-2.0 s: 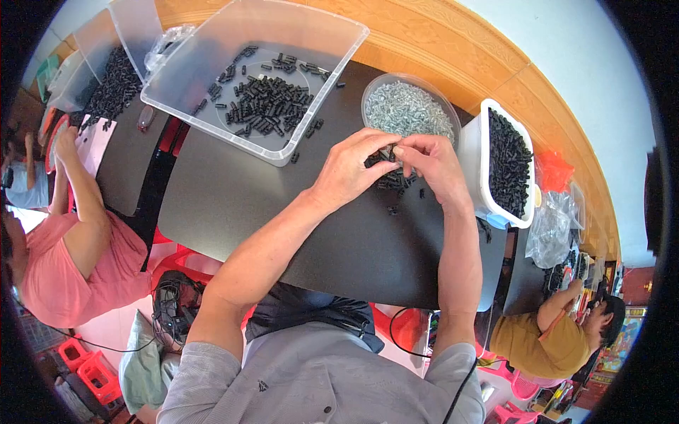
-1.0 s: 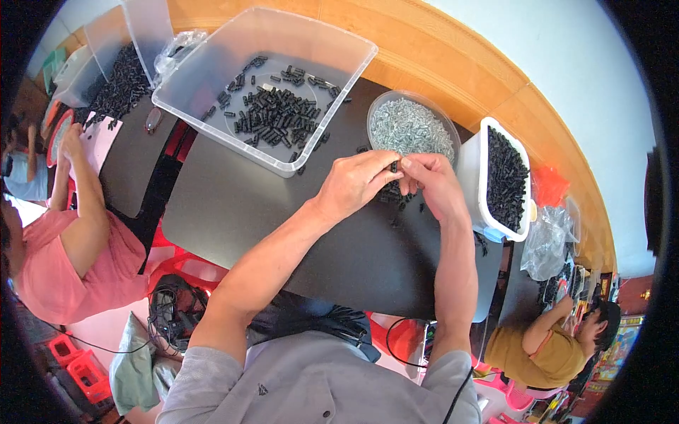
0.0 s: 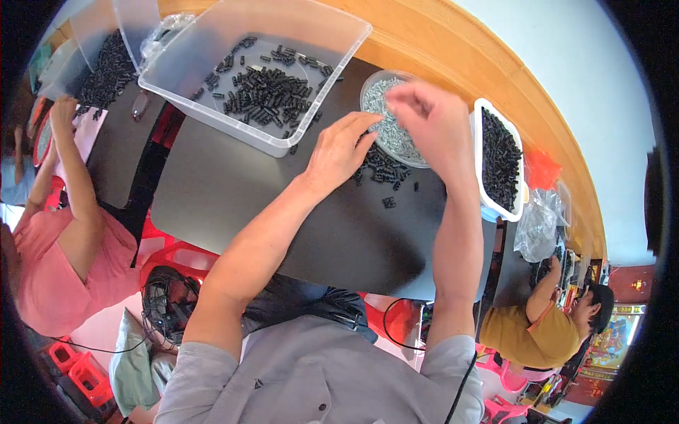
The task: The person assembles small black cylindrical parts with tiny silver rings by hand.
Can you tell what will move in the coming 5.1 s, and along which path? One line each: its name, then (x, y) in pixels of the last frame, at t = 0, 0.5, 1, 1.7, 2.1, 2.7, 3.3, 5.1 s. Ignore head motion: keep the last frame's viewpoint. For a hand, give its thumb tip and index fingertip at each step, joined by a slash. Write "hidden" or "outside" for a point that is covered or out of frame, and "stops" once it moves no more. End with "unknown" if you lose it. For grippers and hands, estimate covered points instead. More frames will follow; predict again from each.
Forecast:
small black cylindrical part: hidden hidden hidden (398, 145) (378, 123) (377, 124) (381, 128) (383, 130)
left hand: (374, 135)/(380, 117) (381, 143)/(387, 132) (387, 151)/(394, 141) (392, 149)/(395, 140) (376, 127)/(380, 119) (376, 129)/(378, 120) (380, 133)/(383, 124) (380, 135)/(384, 127)
right hand: (398, 100)/(396, 87) (402, 185)/(404, 180) (403, 194)/(402, 184) (401, 150)/(402, 141) (431, 136)/(428, 131) (409, 146)/(403, 140) (409, 136)/(408, 133) (414, 143)/(409, 138)

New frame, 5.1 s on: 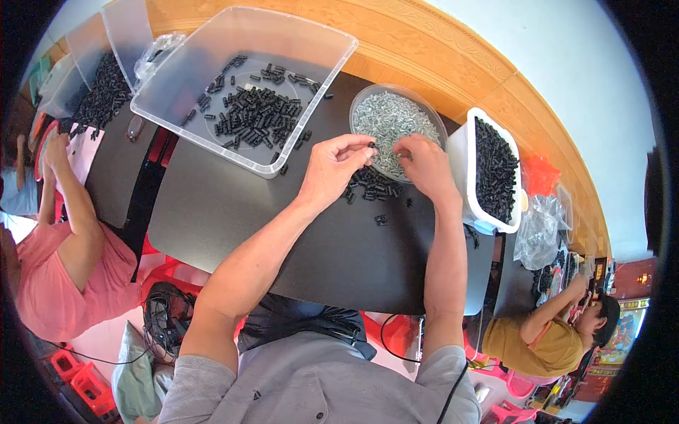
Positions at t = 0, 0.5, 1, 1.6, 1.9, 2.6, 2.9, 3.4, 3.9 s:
right hand: (405, 156)/(399, 151) (399, 158)/(395, 154) (399, 162)/(395, 158) (392, 150)/(388, 144) (388, 156)/(385, 149) (411, 191)/(407, 184) (392, 199)/(390, 191) (389, 201)/(391, 195) (400, 150)/(395, 144)

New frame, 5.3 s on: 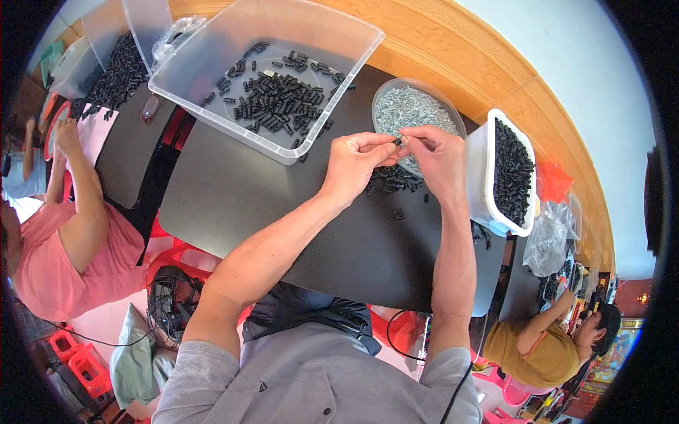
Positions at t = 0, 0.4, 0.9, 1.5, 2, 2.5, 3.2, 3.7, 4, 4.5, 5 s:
small black cylindrical part: (397, 142) (394, 142) (396, 145) (393, 156) (393, 153) hidden hidden hidden hidden hidden hidden
small black cylindrical part: (401, 139) (398, 139) (399, 143) (397, 154) (397, 151) hidden hidden hidden hidden hidden hidden
left hand: (393, 144)/(395, 138) (391, 143)/(394, 137) (394, 146)/(393, 127) (399, 167)/(406, 139) (398, 165)/(400, 142) (398, 161)/(400, 141) (376, 134)/(379, 112) (381, 136)/(387, 125) (377, 137)/(384, 125) (382, 141)/(389, 130) (403, 163)/(408, 151)
right hand: (407, 137)/(402, 131) (405, 136)/(400, 130) (404, 140)/(404, 128) (402, 150)/(413, 137) (403, 148)/(399, 158) (397, 151)/(395, 162) (380, 74)/(376, 58) (429, 198)/(428, 192) (425, 200)/(424, 190) (399, 195)/(400, 181) (413, 160)/(412, 156)

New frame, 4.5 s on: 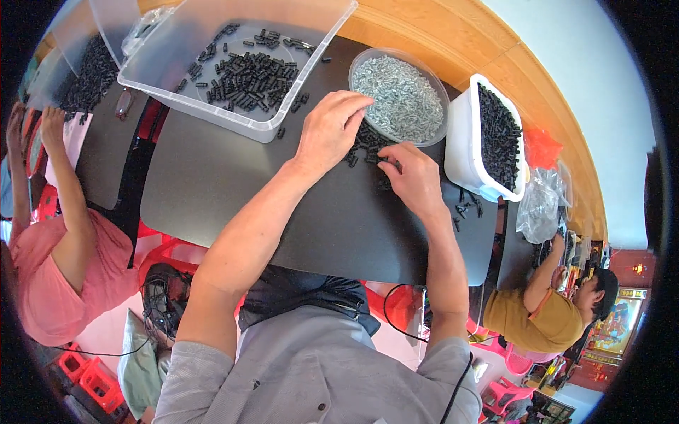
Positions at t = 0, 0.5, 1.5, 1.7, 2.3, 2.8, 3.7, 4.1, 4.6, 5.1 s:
small black cylindrical part: hidden (392, 123) (366, 102) (366, 103) (367, 104) (375, 114) (379, 119) (377, 110) stops
tiny silver metal ring: hidden hidden hidden hidden hidden (403, 103) (383, 116) hidden hidden hidden
left hand: (362, 110)/(369, 99) (386, 131)/(390, 119) (365, 108)/(367, 98) (367, 109)/(369, 100) (368, 111)/(370, 101) (374, 121)/(376, 110) (377, 126)/(377, 115) (376, 117)/(379, 104) stops
right hand: (384, 165)/(384, 151) (396, 127)/(394, 124) (412, 114)/(410, 111) (413, 116)/(409, 112) (404, 116)/(404, 111) (407, 106)/(405, 103) (390, 117)/(386, 111) (417, 135)/(412, 129) (396, 163)/(395, 150) (396, 164)/(397, 154)

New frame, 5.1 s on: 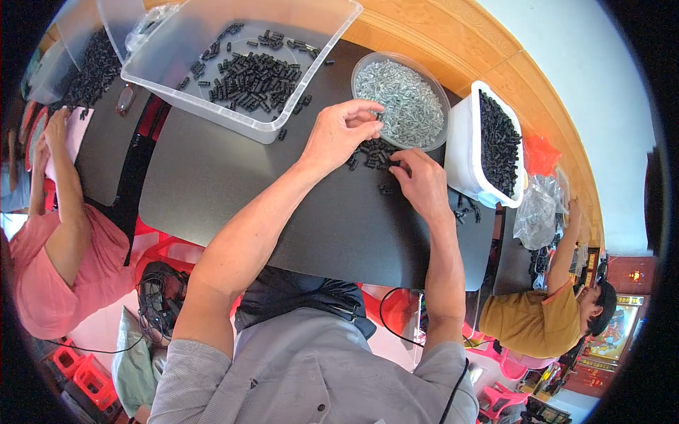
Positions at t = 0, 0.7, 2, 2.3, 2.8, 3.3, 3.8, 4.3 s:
small black cylindrical part: (379, 117) (388, 130) (383, 125) (383, 125) (383, 135) (378, 131) (376, 131) hidden
small black cylindrical part: hidden (404, 140) (387, 121) (387, 122) (386, 131) (382, 128) (380, 128) hidden
left hand: (379, 125)/(381, 112) (383, 136)/(385, 124) (379, 128)/(382, 122) (379, 126)/(382, 115) (382, 146)/(390, 119) (381, 142)/(385, 117) (384, 143)/(386, 118) (379, 136)/(384, 117)
right hand: (395, 168)/(397, 158) (414, 142)/(407, 133) (393, 122)/(389, 116) (393, 121)/(395, 111) (390, 124)/(397, 109) (386, 133)/(382, 136) (382, 132)/(380, 137) (379, 130)/(374, 134)

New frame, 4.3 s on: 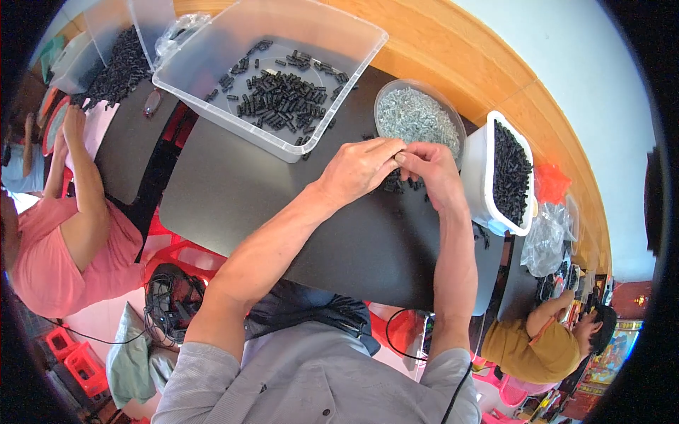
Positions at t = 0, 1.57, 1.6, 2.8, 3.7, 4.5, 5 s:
small black cylindrical part: hidden hidden hidden (407, 150) (389, 135) (396, 145) (394, 136)
left hand: (397, 163)/(403, 145) (383, 138)/(389, 125) (384, 139)/(390, 126) (403, 153)/(407, 143) (389, 139)/(390, 130) (394, 151)/(397, 144) (390, 142)/(393, 135)
right hand: (397, 157)/(393, 160) (421, 194)/(421, 188) (421, 202)/(420, 195) (417, 153)/(417, 143) (424, 149)/(420, 147) (402, 146)/(399, 139) (398, 191)/(395, 190)

